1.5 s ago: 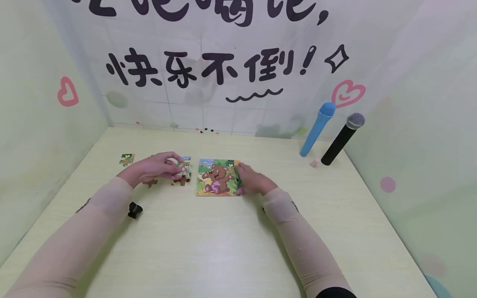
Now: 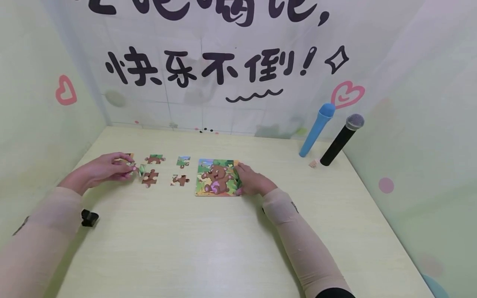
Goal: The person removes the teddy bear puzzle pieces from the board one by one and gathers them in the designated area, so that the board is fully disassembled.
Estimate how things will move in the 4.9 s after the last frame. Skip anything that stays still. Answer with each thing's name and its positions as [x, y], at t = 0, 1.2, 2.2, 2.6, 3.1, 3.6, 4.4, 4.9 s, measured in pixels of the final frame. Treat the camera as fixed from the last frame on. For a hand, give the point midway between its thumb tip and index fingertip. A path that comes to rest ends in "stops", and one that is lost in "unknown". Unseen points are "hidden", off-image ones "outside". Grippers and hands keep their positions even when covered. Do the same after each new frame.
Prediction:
puzzle piece with bear paw and green leaves: [139, 170] [122, 177] stops
yellow corner puzzle piece with bear foot: [206, 188] [206, 188] [206, 188] [206, 188] [206, 188] [206, 187] [201, 185] [190, 187]
left hand: [132, 166] [109, 172] [170, 174] [197, 181] [206, 188] [205, 188] [203, 183] [190, 184]

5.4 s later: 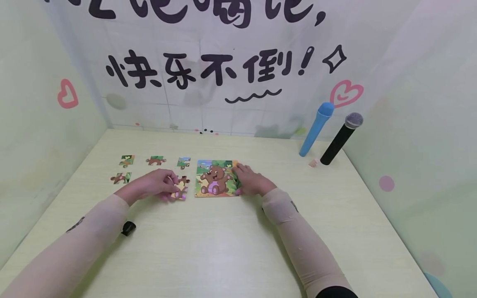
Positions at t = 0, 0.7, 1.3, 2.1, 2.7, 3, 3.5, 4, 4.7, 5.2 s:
yellow corner puzzle piece with bear foot: [178, 192] [171, 201] stops
left hand: [177, 189] [169, 200] [169, 201] [186, 189] [211, 187] [210, 192] [213, 193] [214, 190] [216, 185] [216, 184]

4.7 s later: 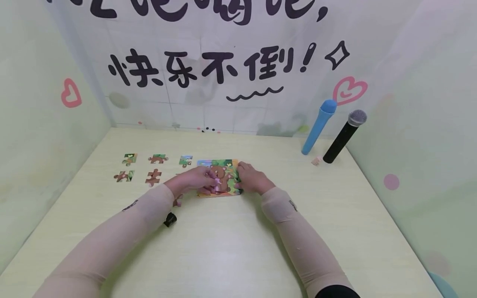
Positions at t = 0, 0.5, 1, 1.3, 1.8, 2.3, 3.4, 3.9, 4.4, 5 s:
puzzle piece with pink bear belly: [220, 185] [219, 184] [211, 181] [204, 181] [187, 183] [166, 187] [146, 197] stops
left hand: [217, 183] [218, 183] [209, 180] [201, 180] [184, 181] [163, 185] [143, 194] [142, 193] [150, 187] [169, 181]

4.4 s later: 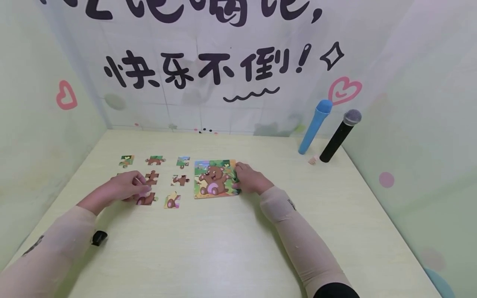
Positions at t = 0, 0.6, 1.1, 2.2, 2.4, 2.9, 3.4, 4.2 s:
green leafy corner puzzle piece: [230, 187] [230, 187] [230, 187] [230, 187] [230, 187] [230, 185] [231, 182] [209, 173]
left hand: [148, 188] [167, 182] [190, 180] [222, 183] [223, 184] [225, 183] [230, 181] [207, 171]

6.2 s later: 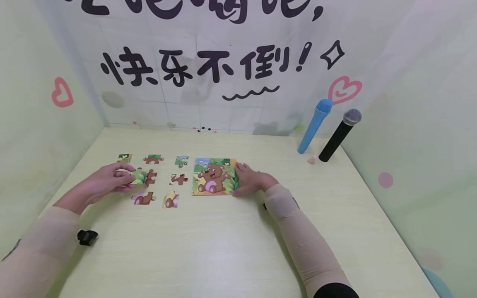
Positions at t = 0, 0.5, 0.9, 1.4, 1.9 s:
green leafy corner puzzle piece: [139, 177] [123, 185] [114, 194] stops
left hand: [134, 176] [120, 182] [112, 191] [106, 194] [108, 193]

